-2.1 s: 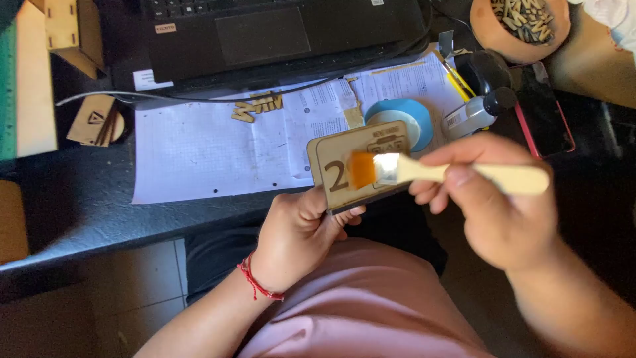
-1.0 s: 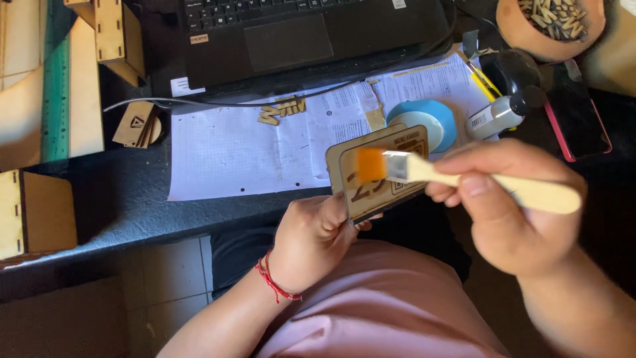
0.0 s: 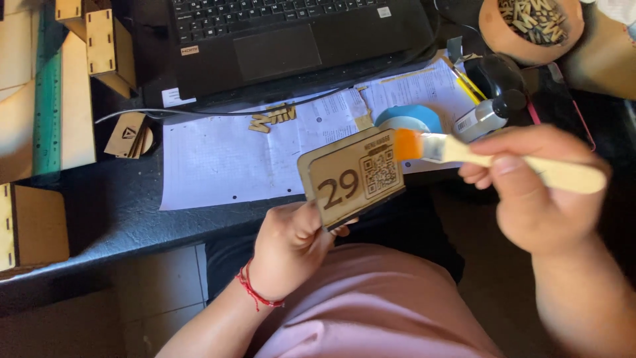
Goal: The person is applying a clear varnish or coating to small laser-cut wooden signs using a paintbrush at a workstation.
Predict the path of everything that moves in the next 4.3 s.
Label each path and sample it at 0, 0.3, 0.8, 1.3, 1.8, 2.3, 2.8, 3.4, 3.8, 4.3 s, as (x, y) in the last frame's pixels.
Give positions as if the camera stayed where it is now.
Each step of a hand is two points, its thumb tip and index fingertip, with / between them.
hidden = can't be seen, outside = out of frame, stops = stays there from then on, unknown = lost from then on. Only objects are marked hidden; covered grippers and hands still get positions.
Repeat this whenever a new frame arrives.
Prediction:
wooden stand engraved with 29 and QR code: (352, 176) (357, 183) (353, 180) (359, 168) (356, 167) (361, 173) (361, 167) stops
flat paintbrush with orange bristles: (497, 161) (462, 183) (494, 162) (425, 209) (439, 200) (497, 182) (459, 252) (492, 265) (473, 216) (490, 227)
left hand: (333, 222)/(347, 219) (343, 219)/(348, 236) (341, 222)/(347, 225) (346, 211)/(348, 217) (344, 211)/(345, 205) (322, 212)/(338, 203) (341, 206)/(333, 219) (325, 215)/(329, 216) (329, 214)/(355, 188) (322, 209)/(347, 189)
right hand: (502, 156)/(479, 146) (466, 183)/(440, 173) (497, 154)/(472, 150) (425, 211)/(401, 200) (435, 205)/(416, 193) (511, 200)/(488, 175) (452, 275)/(448, 250) (499, 300)/(467, 267) (476, 227)/(452, 209) (489, 251)/(472, 227)

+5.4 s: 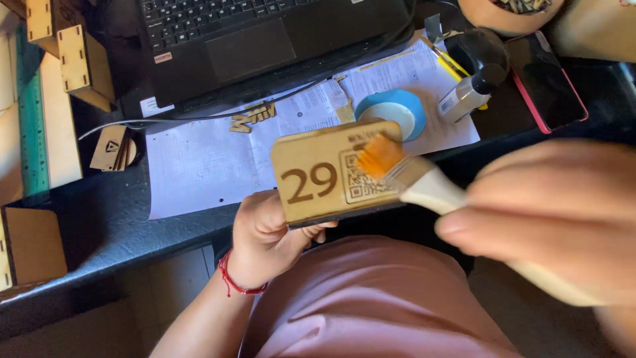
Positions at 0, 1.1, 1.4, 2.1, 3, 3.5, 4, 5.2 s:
wooden stand engraved with 29 and QR code: (336, 173) (342, 170) (328, 177) (327, 176) (341, 161) (340, 161) (353, 172) (355, 157)
flat paintbrush with orange bristles: (477, 224) (446, 274) (520, 175) (543, 188) (532, 221) (519, 178) (526, 218) (514, 174)
left hand: (325, 220)/(330, 227) (340, 219)/(335, 212) (328, 223)/(321, 220) (309, 218)/(307, 221) (317, 215)/(317, 221) (323, 211)/(314, 218) (336, 209)/(339, 208) (320, 214)/(312, 223)
right hand: (475, 254)/(448, 218) (430, 269)/(419, 250) (515, 160)/(501, 154) (534, 189)/(508, 177) (557, 219)/(522, 194) (516, 162)/(499, 151) (587, 284)/(566, 223) (512, 167)/(501, 155)

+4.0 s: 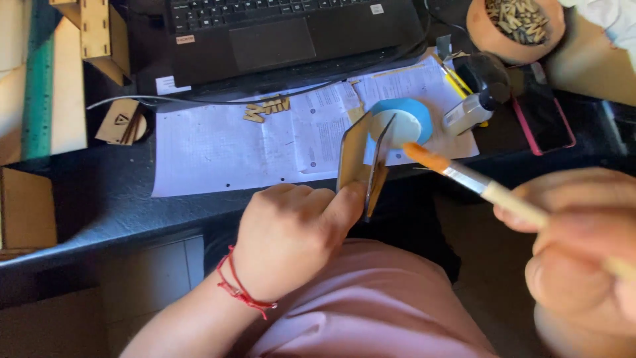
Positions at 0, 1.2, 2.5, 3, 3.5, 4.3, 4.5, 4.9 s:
wooden stand engraved with 29 and QR code: (365, 164) (367, 151) (343, 212) (341, 239) (331, 240) (329, 246) (326, 247) (330, 253)
flat paintbrush with orange bristles: (527, 211) (515, 175) (531, 246) (488, 270) (398, 320) (446, 204) (462, 176) (425, 251)
left hand: (345, 198)/(348, 197) (326, 203)/(320, 210) (308, 217)/(303, 235) (302, 237)/(291, 252) (279, 234)/(290, 244) (278, 238)/(277, 251) (280, 236)/(279, 248) (280, 238)/(294, 252)
right hand: (578, 269)/(561, 217) (514, 168)/(504, 158) (580, 306)/(555, 277) unknown

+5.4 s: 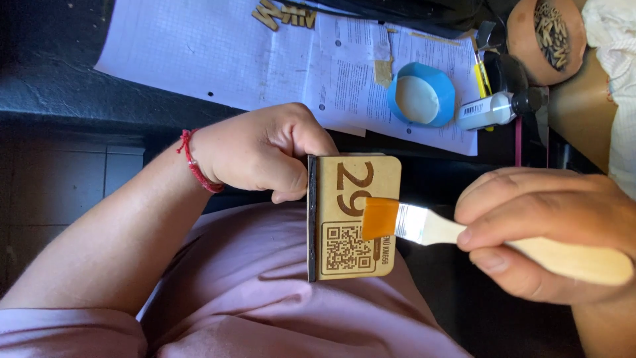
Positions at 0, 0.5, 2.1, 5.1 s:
wooden stand engraved with 29 and QR code: (353, 217) (354, 214) (358, 208) (389, 77)
flat paintbrush with orange bristles: (495, 242) (506, 242) (389, 286) (517, 212)
left hand: (293, 189)/(295, 202) (295, 186)/(298, 202) (293, 178)/(301, 196) (344, 120)/(351, 137)
right hand: (471, 252)/(462, 241) (478, 256)/(467, 240) (380, 345)/(383, 320) (548, 256)/(500, 234)

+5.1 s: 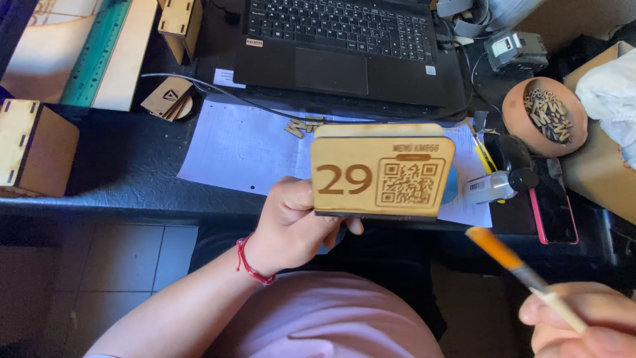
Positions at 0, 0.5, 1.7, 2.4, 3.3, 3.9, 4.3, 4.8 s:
wooden stand engraved with 29 and QR code: (380, 172) (386, 163) (372, 165) (381, 167) (386, 182) (379, 180) (378, 182) (398, 180)
flat paintbrush with orange bristles: (542, 288) (459, 289) (542, 206) (535, 228) (566, 199) (518, 295) (518, 326) (505, 342)
left hand: (346, 206)/(354, 219) (356, 207)/(335, 221) (342, 210)/(342, 218) (345, 207)/(330, 218) (366, 222)/(363, 210) (355, 225)/(358, 233) (356, 227)/(358, 233) (367, 232)/(374, 223)
right hand: (588, 341)/(529, 314) (458, 312)/(448, 283) (538, 192)/(537, 186) (531, 215)/(523, 205) (591, 202)/(568, 187) (485, 292)/(475, 252) (492, 332)/(467, 287) outside/(466, 311)

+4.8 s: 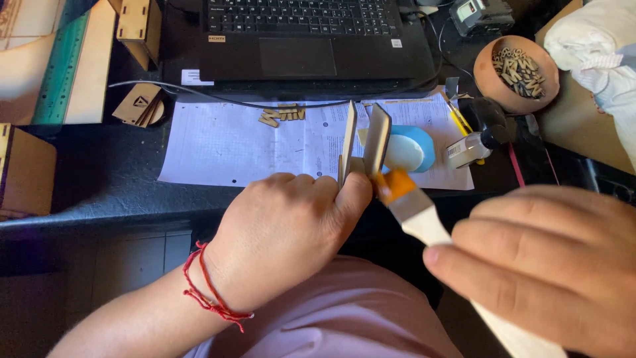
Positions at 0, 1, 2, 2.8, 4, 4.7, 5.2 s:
wooden stand engraved with 29 and QR code: (364, 147) (341, 153) (253, 153) (273, 153) (263, 145) (254, 184) (256, 188)
flat paintbrush with orange bristles: (467, 278) (577, 237) (438, 234) (372, 190) (384, 179) (455, 148) (447, 158)
left hand: (340, 202)/(346, 193) (304, 198)/(312, 200) (215, 176)/(221, 177) (263, 195)/(270, 192) (247, 199)/(238, 220) (260, 221)/(262, 218) (263, 225)/(262, 223)
right hand: (498, 323)/(433, 257) (541, 268)/(557, 280) (436, 246)/(433, 234) (338, 191)/(347, 181) (368, 160)/(369, 151) (444, 147)/(438, 148) (440, 156)/(436, 157)

